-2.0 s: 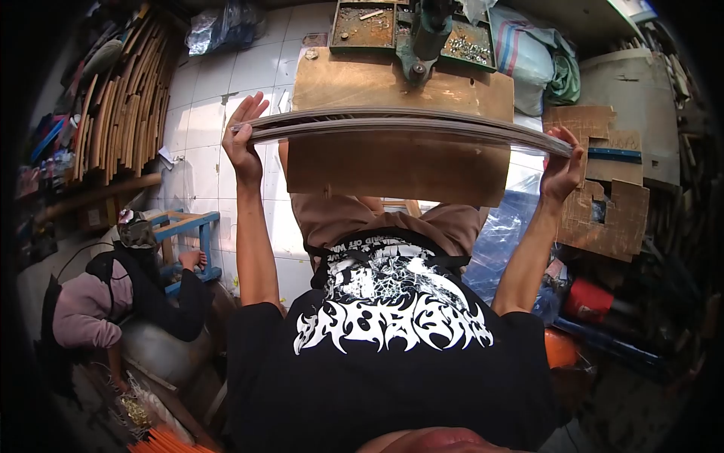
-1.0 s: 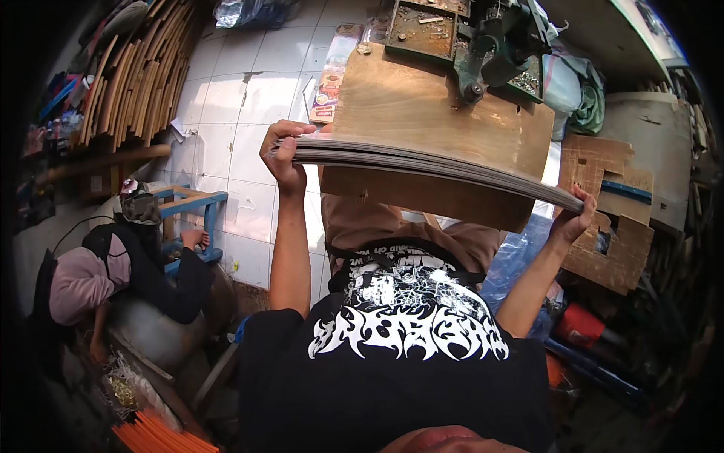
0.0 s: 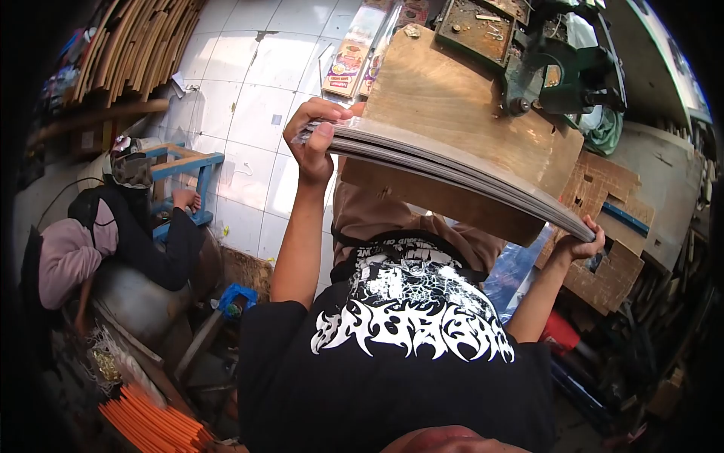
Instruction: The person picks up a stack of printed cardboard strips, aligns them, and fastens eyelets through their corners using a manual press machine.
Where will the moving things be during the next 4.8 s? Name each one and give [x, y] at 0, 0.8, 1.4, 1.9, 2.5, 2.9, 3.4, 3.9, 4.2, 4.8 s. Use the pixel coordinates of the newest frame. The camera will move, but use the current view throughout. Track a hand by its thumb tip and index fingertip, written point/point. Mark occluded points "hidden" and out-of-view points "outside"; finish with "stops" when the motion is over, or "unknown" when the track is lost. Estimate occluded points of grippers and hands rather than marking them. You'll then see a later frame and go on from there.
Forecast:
stack of printed cardboard strips: [452, 161] [454, 163] [464, 164] [491, 190] [492, 191] [500, 182] [504, 170] [498, 150] [498, 140] [494, 134]
left hand: [326, 127]/[336, 115] [323, 117]/[335, 119] [320, 113]/[332, 120] [322, 128]/[333, 132] [322, 124]/[334, 126] [321, 111]/[340, 119] [325, 91]/[340, 108] [345, 47]/[351, 64] [358, 34]/[356, 50] [364, 31]/[356, 48]
right hand: [600, 231]/[596, 226] [599, 231]/[596, 225] [601, 231]/[596, 224] [598, 239]/[591, 233] [601, 237]/[592, 231] [605, 232]/[599, 224] [609, 220]/[601, 216] [612, 187]/[602, 187] [608, 173]/[597, 175] [601, 165]/[591, 169]

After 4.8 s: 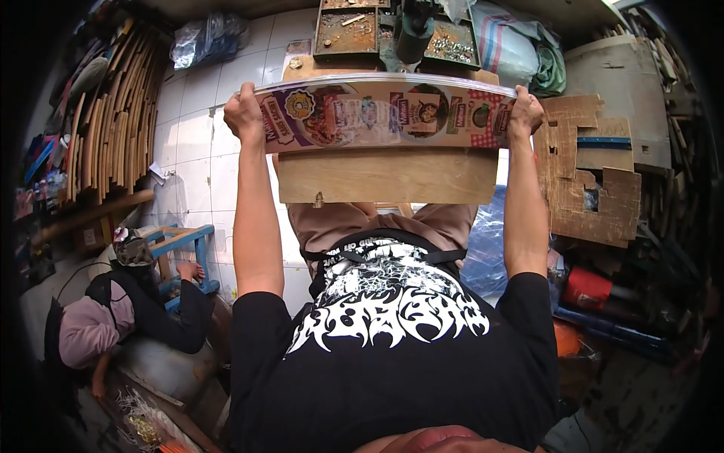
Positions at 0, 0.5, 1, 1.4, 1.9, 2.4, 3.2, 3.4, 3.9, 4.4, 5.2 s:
stack of printed cardboard strips: [387, 111] [388, 111] [388, 111] [387, 112] [389, 122] [390, 142] [388, 159] [387, 159] [388, 159] [389, 148] [390, 140]
left hand: [248, 83]/[254, 96] [249, 82]/[255, 98] [252, 82]/[256, 98] [250, 82]/[255, 98] [229, 113]/[239, 126] [228, 145]/[243, 147] [236, 178]/[246, 169] [236, 177]/[245, 169] [235, 174]/[245, 167] [230, 154]/[242, 152] [229, 144]/[243, 149]
right hand: [519, 87]/[515, 98] [520, 87]/[516, 100] [516, 86]/[515, 95] [518, 86]/[515, 98] [546, 114]/[538, 118] [549, 143]/[544, 144] [545, 171]/[538, 165] [546, 171]/[538, 165] [547, 168]/[538, 162] [550, 151]/[542, 148] [550, 145]/[540, 145]

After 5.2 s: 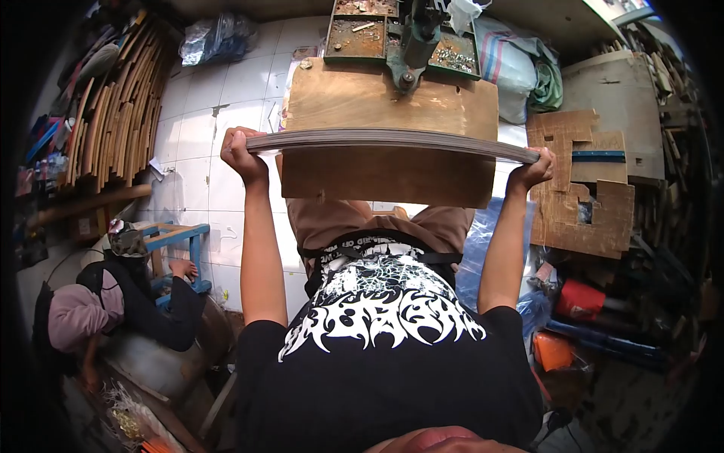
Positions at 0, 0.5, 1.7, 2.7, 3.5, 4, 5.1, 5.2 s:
stack of printed cardboard strips: [394, 138] [388, 142] [390, 153] stops
left hand: [238, 132]/[251, 138] [257, 86]/[255, 112] [265, 103]/[265, 121] stops
right hand: [545, 151]/[535, 151] [520, 119]/[520, 139] [502, 122]/[497, 132] [500, 121]/[502, 127] [504, 125]/[502, 126] [503, 125]/[502, 128] [512, 123]/[505, 124] [512, 123]/[505, 123]

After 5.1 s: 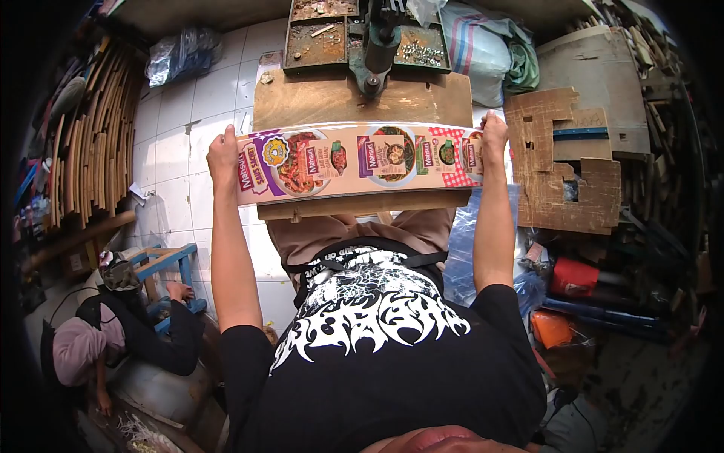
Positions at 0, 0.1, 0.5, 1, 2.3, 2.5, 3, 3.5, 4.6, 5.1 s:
right hand: [487, 113]/[480, 115] [487, 114]/[480, 114] [487, 115]/[479, 113] [498, 113]/[488, 114] [505, 122]/[520, 118] [512, 127]/[522, 121] [487, 154]/[491, 152] [485, 163]/[496, 162] [494, 160]/[497, 161] [504, 163]/[501, 161]

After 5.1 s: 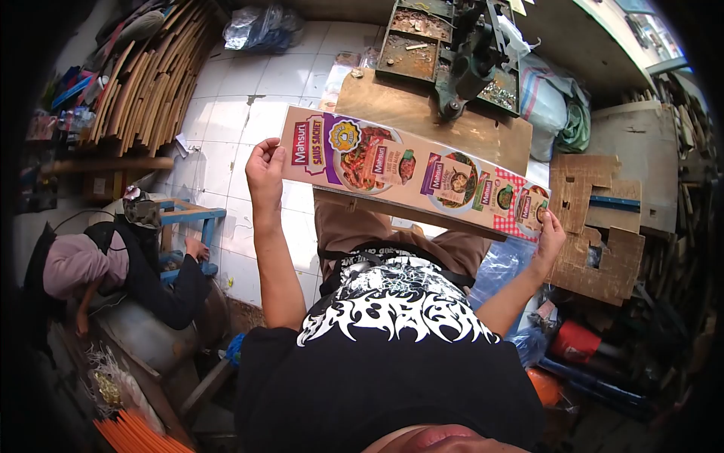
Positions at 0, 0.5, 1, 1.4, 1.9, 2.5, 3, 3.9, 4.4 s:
single printed cardboard strip with grey back: [421, 170] [444, 138] [402, 243] [395, 261] [418, 238] [469, 181] [472, 166] stops
left hand: [280, 147]/[278, 138] [301, 139]/[274, 108] [278, 191]/[273, 162] [279, 200]/[277, 169] [333, 193]/[335, 159] [426, 133]/[419, 128] [433, 129]/[435, 130] [432, 125]/[435, 127] [427, 122]/[434, 128]
right hand: [546, 211]/[544, 209] [601, 237]/[589, 214] [569, 347]/[581, 310] [518, 352]/[536, 318] [483, 268]/[494, 245] [501, 209]/[507, 186] [504, 200]/[510, 181] stops

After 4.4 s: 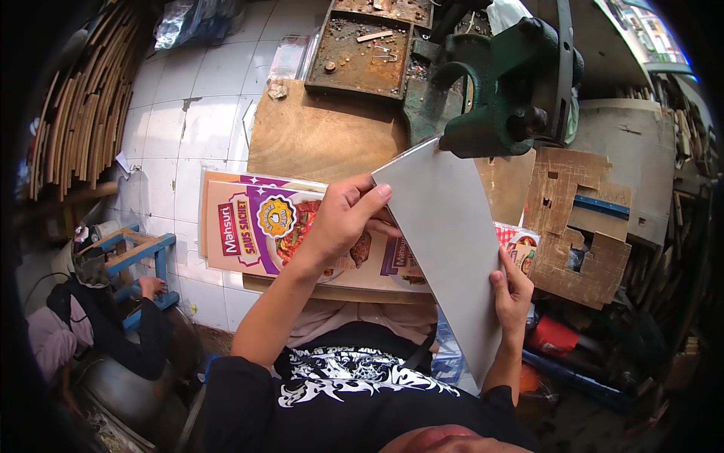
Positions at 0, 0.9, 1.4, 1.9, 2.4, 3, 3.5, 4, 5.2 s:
single printed cardboard strip with grey back: [449, 240] [461, 267] [463, 265] [460, 265] [456, 267] [429, 304] [428, 296] [429, 294] [425, 301]
left hand: [391, 190]/[402, 189] [383, 189]/[401, 190] [383, 189]/[402, 190] [384, 189]/[402, 190] [382, 190]/[401, 191] [359, 235]/[372, 236] [354, 235]/[370, 239] [354, 236]/[374, 227] [353, 238]/[369, 234]
right hand: [494, 271]/[502, 248] [495, 276]/[502, 253] [494, 276]/[502, 252] [495, 275]/[503, 252] [495, 280]/[504, 255] [507, 254]/[505, 249] [503, 94]/[502, 88] [505, 90]/[505, 91] [442, 152]/[444, 139]

